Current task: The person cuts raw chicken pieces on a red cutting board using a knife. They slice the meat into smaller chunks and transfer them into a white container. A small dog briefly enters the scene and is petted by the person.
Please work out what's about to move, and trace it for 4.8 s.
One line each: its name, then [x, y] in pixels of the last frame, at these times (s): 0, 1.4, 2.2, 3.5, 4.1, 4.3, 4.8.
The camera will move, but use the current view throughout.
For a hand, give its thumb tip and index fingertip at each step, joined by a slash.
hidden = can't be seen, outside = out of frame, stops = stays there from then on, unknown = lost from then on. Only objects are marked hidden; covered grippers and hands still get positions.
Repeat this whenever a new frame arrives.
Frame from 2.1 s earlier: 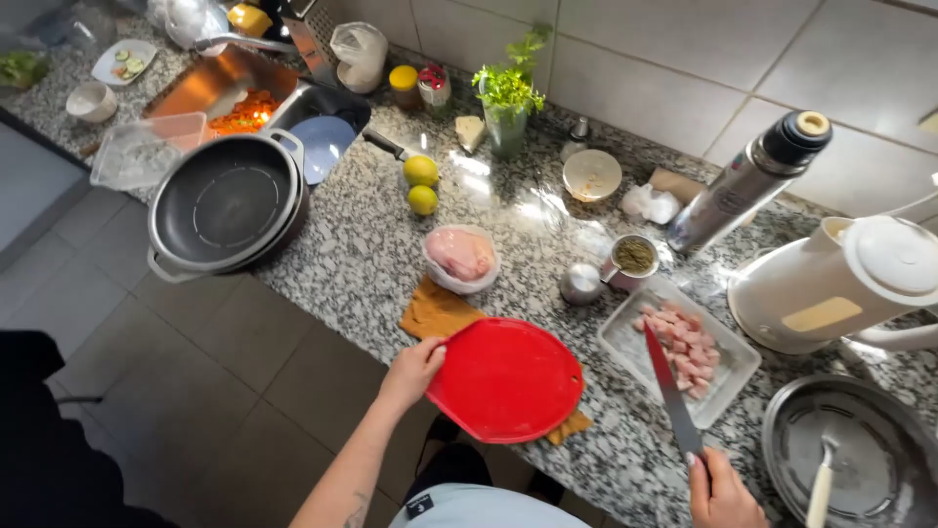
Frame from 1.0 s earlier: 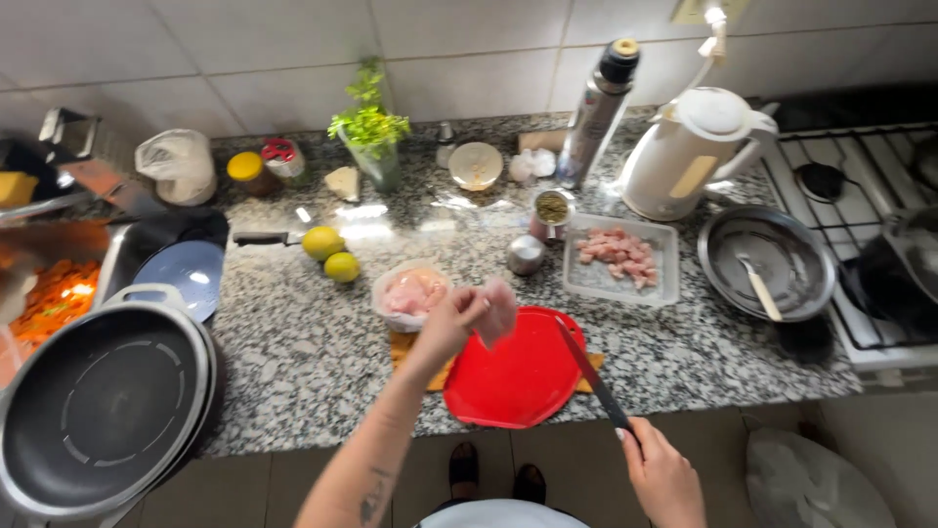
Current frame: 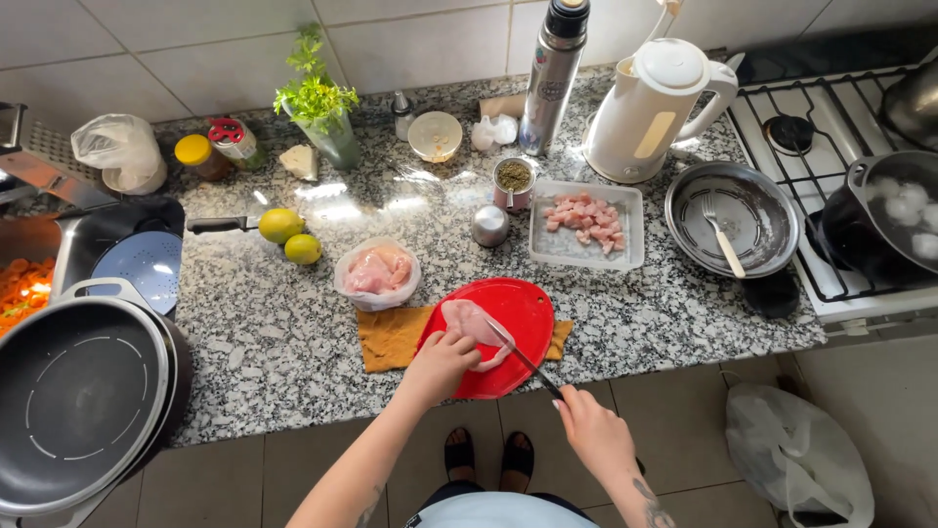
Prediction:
large black-handled kitchen knife: [535, 370] [513, 356] [514, 347] [491, 315] [562, 354] [548, 346] [565, 353]
raw chicken fillet: [475, 327] [477, 324] [491, 331] [455, 357] [436, 345] stops
thin chicken strip, diced: hidden hidden hidden [492, 312] [504, 327] [505, 326] [511, 339]
left hand: [460, 365]/[466, 367] [461, 330]/[460, 316] [489, 333]/[489, 316] [454, 353]/[453, 329] [475, 344]/[488, 339] [499, 335]/[499, 320] [513, 341]/[508, 343]
right hand: [558, 407]/[565, 400] [530, 399]/[536, 384] [527, 389]/[536, 380] [498, 353]/[511, 357] [568, 401]/[577, 401] [559, 399]/[567, 395] [573, 396]/[582, 394]

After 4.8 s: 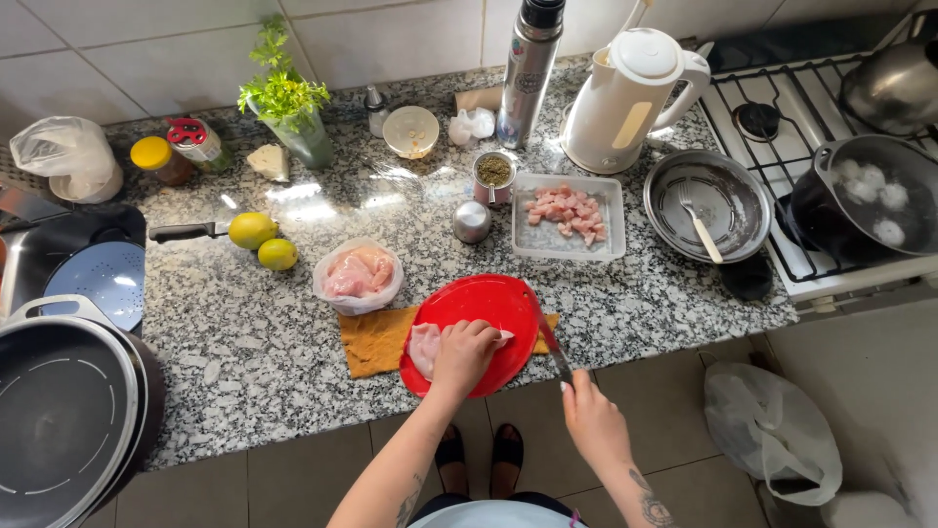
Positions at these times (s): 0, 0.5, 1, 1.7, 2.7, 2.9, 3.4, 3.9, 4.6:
large black-handled kitchen knife: [554, 348] [520, 352] [513, 316] [484, 312] [503, 323] [486, 327] [502, 306] [483, 304] [472, 309]
thin chicken strip, diced: [500, 337] [507, 331] [502, 326] [494, 317] [505, 305] stops
left hand: [502, 339]/[496, 341] [505, 335]/[504, 334] [495, 323]/[491, 321] [487, 334]/[486, 329] [484, 330]/[478, 319] [474, 331]/[474, 326] [495, 322]/[490, 317] [486, 331]/[486, 322] [478, 335]/[477, 329]
right hand: [564, 391]/[572, 388] [530, 399]/[539, 390] [524, 353]/[533, 346] [511, 353]/[509, 341] [522, 358]/[531, 341] [505, 366]/[514, 360] [518, 342]/[527, 335] [499, 337]/[503, 321] [496, 343]/[494, 332]

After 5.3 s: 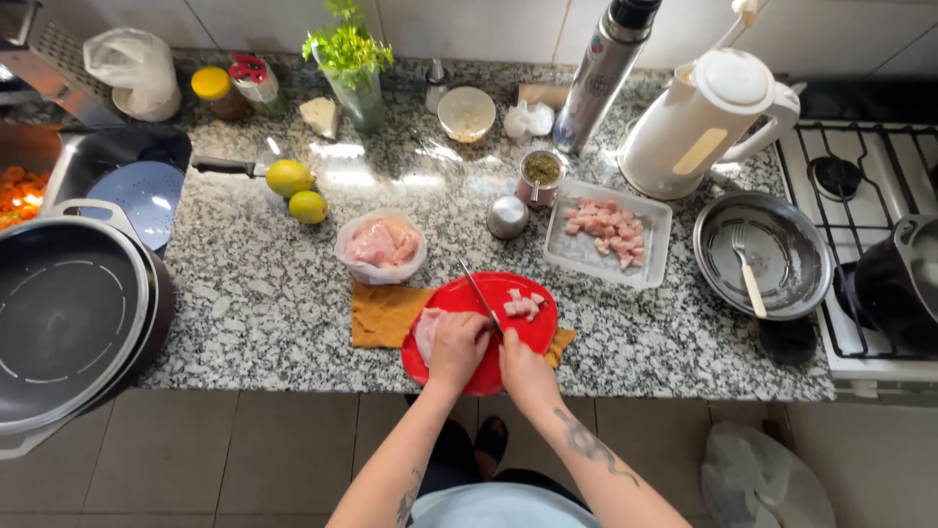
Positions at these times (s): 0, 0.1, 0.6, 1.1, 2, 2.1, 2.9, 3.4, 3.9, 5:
large black-handled kitchen knife: [490, 309] [492, 316] [499, 330] [522, 325] [571, 322] [608, 275] [601, 305] [591, 325] [585, 352] [491, 315]
raw chicken fillet: [427, 334] [427, 334] [427, 334] [427, 334] [427, 334] [427, 334] [441, 334] [459, 299] [486, 304] [496, 318]
thin chicken strip, diced: [522, 305] [522, 305] [522, 305] [522, 305] [578, 266] [616, 230] hidden hidden hidden hidden
left hand: [486, 332]/[489, 325] [486, 331]/[487, 325] [484, 329]/[487, 323] [493, 317]/[490, 310] [566, 295]/[562, 261] [591, 271]/[593, 227] [462, 357]/[457, 359] [462, 300]/[466, 304] [504, 326]/[493, 288] [490, 328]/[486, 315]
right hand: [500, 351]/[509, 342] [504, 357]/[512, 346] [516, 376]/[527, 371] [535, 363]/[545, 357] [573, 342]/[566, 341] [609, 310]/[614, 316] [612, 357]/[615, 322] [603, 376]/[606, 338] [588, 383]/[589, 347] [509, 351]/[517, 337]

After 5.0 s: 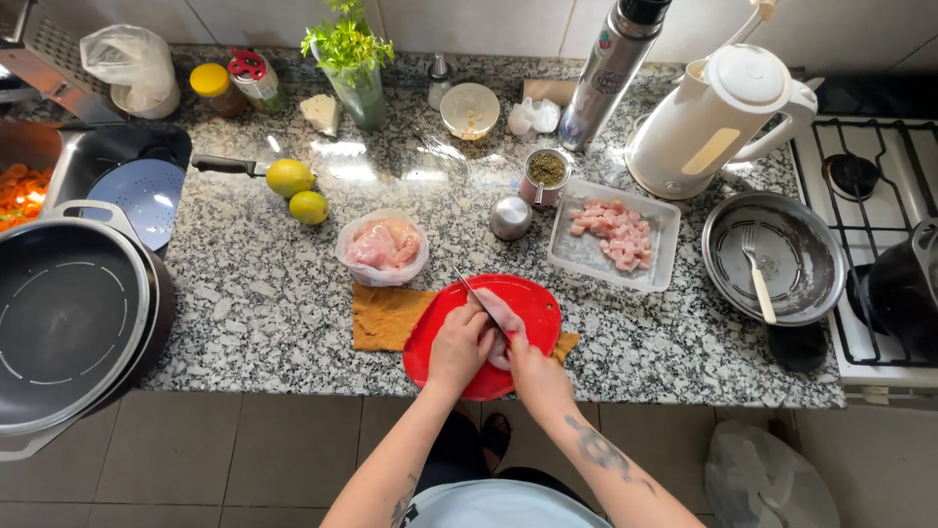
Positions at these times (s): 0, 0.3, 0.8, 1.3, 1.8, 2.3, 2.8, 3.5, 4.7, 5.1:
large black-handled kitchen knife: [494, 320] [503, 331] [536, 368] [531, 356] [574, 355] [551, 338] [517, 318] [523, 335] [502, 316] [506, 329]
raw chicken fillet: [498, 323] [499, 328] [444, 329] [438, 322] [434, 333] stops
thick chicken strip, diced: hidden hidden [504, 313] [504, 313] [524, 318] [532, 315] [517, 316] [512, 328] [503, 323] [499, 327]
left hand: [492, 333]/[488, 320] [488, 330]/[481, 319] [512, 361]/[502, 362] [454, 351]/[453, 331] [506, 335]/[511, 314] [530, 321]/[526, 319] [512, 329]/[511, 317] [511, 331]/[507, 327] [501, 340]/[500, 325] [497, 339]/[494, 333]
right hand: [511, 357]/[520, 342] [525, 378]/[532, 360] [556, 410]/[566, 402] [546, 394]/[557, 393] [583, 407]/[592, 407] [562, 388]/[573, 376] [530, 358]/[538, 347] [538, 384]/[548, 377] [513, 358]/[521, 345] [523, 373]/[534, 367]

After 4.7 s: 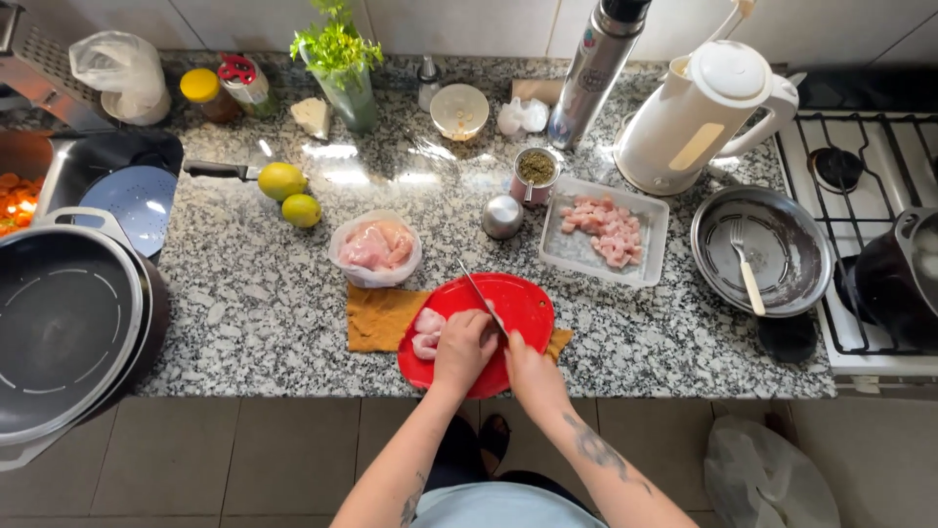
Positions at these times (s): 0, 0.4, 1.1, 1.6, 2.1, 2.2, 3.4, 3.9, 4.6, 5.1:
right hand: [505, 354]/[513, 341] [514, 369]/[526, 362] [517, 362]/[523, 352] [511, 374]/[517, 363] [519, 367]/[530, 364] [507, 350]/[515, 332] [513, 360]/[524, 348] [512, 375]/[519, 354] [494, 352]/[499, 336] [512, 375]/[520, 359]

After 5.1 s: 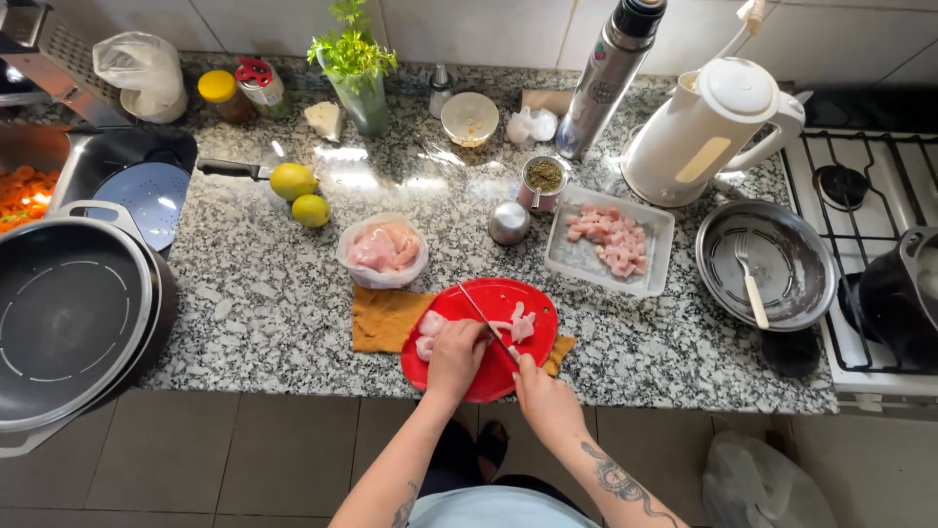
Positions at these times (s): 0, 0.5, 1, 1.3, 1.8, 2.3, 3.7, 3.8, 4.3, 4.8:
large black-handled kitchen knife: [497, 334] [509, 326] [483, 310] [510, 318] [486, 325] [527, 358] [547, 350] [532, 353] [600, 328] [653, 280]
thick chicken strip, diced: [519, 324] [519, 324] [519, 324] [519, 324] [519, 324] [519, 324] [510, 318] [503, 318] [581, 283] [610, 253]
left hand: [487, 341]/[487, 331] [492, 336]/[492, 333] [488, 341]/[490, 335] [491, 344]/[492, 331] [479, 340]/[478, 333] [517, 340]/[516, 336] [512, 347]/[488, 299] [515, 342]/[490, 298] [584, 299]/[579, 266] [439, 313]/[434, 290]
right hand: [517, 381]/[524, 365] [525, 365]/[534, 348] [498, 351]/[505, 342] [521, 361]/[531, 351] [500, 369]/[503, 343] [551, 397]/[556, 366] [569, 390]/[569, 354] [552, 389]/[547, 354] [613, 365]/[619, 332] [674, 347]/[668, 313]

